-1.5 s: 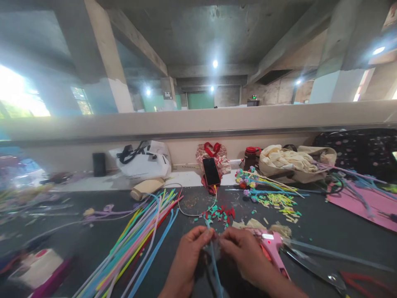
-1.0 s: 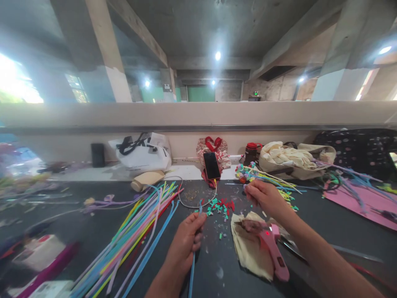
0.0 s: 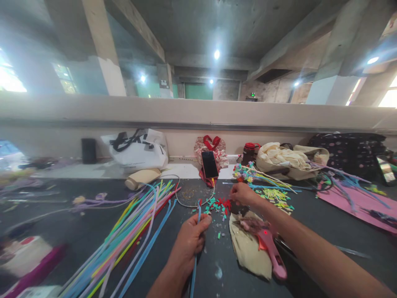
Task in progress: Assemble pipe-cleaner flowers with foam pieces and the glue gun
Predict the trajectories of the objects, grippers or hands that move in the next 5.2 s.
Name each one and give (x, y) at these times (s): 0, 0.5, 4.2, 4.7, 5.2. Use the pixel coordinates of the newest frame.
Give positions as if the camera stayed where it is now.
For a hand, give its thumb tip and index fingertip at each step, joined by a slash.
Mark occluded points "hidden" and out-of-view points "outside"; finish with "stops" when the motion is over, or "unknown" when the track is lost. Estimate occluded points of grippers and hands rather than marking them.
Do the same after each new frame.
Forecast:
blue pipe cleaner stem: (197, 252) (195, 255) (193, 263) (194, 258) (194, 248)
scissors with yellow and red handles: (285, 246) hidden hidden (232, 255) (231, 256)
short red strip: (228, 203) (220, 205) hidden hidden hidden
left hand: (212, 218)/(207, 222) (212, 216)/(208, 222) (211, 228)/(208, 235) (212, 226)/(210, 235) (209, 236)/(207, 242)
right hand: (230, 197)/(231, 201) (222, 201)/(222, 202) unknown

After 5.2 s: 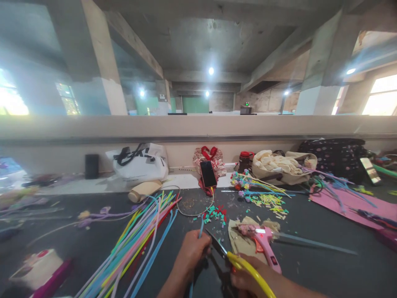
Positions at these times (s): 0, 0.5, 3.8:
blue pipe cleaner stem: (197, 252) (210, 241) (200, 231)
scissors with yellow and red handles: (230, 256) (239, 266) (264, 268)
left hand: (211, 241)/(209, 246) (218, 253)/(217, 259) (207, 240)/(208, 241)
right hand: (229, 284)/(229, 279) (232, 297)/outside outside/(265, 291)

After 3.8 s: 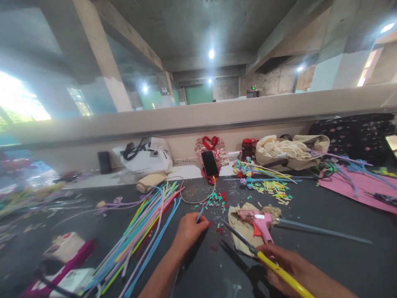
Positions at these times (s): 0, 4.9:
blue pipe cleaner stem: (199, 217) (201, 232)
left hand: (206, 225)/(207, 226) (212, 232)/(210, 242)

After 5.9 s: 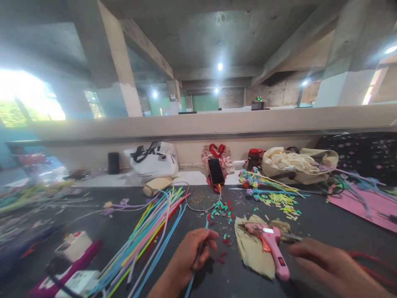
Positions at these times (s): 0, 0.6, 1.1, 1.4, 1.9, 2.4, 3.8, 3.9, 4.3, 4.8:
blue pipe cleaner stem: (197, 261) (213, 261) (208, 257) (200, 254) (190, 256) (184, 250) (197, 254) (197, 252) stops
pink glue gun: (269, 237) (269, 237) (269, 237) (269, 237) (269, 237) (269, 237) (270, 236) (272, 232) (276, 222) (267, 211)
left hand: (211, 231)/(219, 238) (228, 230)/(236, 241) (217, 225)/(218, 230) (207, 217)/(208, 219) (203, 219)/(204, 225) (190, 210)/(191, 210) (208, 219)/(208, 221) stops
right hand: (299, 261)/(293, 259) (227, 221)/(225, 221) (222, 222)/(216, 216) (232, 235)/(229, 239) (208, 245)/(201, 238) (235, 194)/(236, 197) (274, 249)/(281, 258) (275, 246)/(280, 253) (274, 233)/(271, 234) (268, 227)/(267, 214)

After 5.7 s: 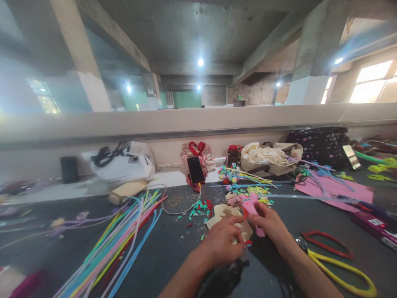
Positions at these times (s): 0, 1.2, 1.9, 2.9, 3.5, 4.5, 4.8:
blue pipe cleaner stem: hidden (197, 245) (186, 248) (190, 248) (189, 247) (187, 251) (178, 258)
pink glue gun: (251, 206) (260, 205) (223, 211) (220, 215) (220, 216) (219, 218) (234, 206)
cream cloth rag: (228, 220) (218, 227) stops
left hand: (243, 249)/(248, 253) (205, 209)/(205, 217) (187, 217)/(188, 223) (191, 221)/(192, 229) (191, 221)/(191, 229) (191, 223)/(190, 229) (182, 217)/(184, 224)
right hand: (250, 218)/(250, 213) (256, 212)/(254, 204) (219, 222)/(216, 222) (217, 232)/(218, 226) unknown

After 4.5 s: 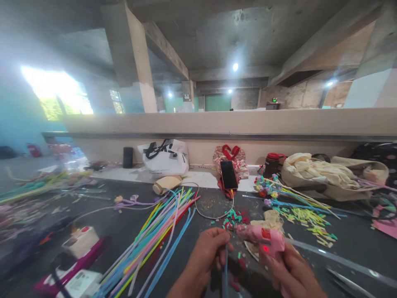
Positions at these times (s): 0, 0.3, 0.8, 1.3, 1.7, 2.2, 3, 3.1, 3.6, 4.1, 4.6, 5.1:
blue pipe cleaner stem: (226, 265) (217, 270) (214, 276) (215, 279) (218, 280) (226, 274) (228, 276) (226, 274) (226, 276) (225, 277) (230, 278) (228, 278)
pink glue gun: (267, 239) (286, 229) (279, 240) stops
small red snippet: hidden hidden hidden (245, 267) (236, 258) (235, 239) (239, 246) (232, 238) (234, 241) (235, 243) (235, 243) (233, 238)
left hand: (231, 234)/(229, 240) (222, 224)/(222, 233) (217, 223)/(218, 229) (218, 223)/(219, 231) (224, 228)/(223, 236) (234, 239)/(233, 247) (238, 242)/(237, 257) (236, 240)/(235, 256) (237, 242)/(233, 255) (238, 249)/(233, 261) (240, 245)/(234, 255) (235, 239)/(235, 253)
right hand: (269, 256)/(264, 255) (281, 233)/(282, 241) (279, 237)/(292, 255) (252, 260)/(249, 268) (242, 257)/(240, 260) (239, 241)/(238, 247) (242, 240)/(241, 251) (244, 235)/(241, 245) (239, 247)/(239, 254) (240, 251)/(241, 260) (243, 251)/(242, 256) (245, 240)/(243, 237)

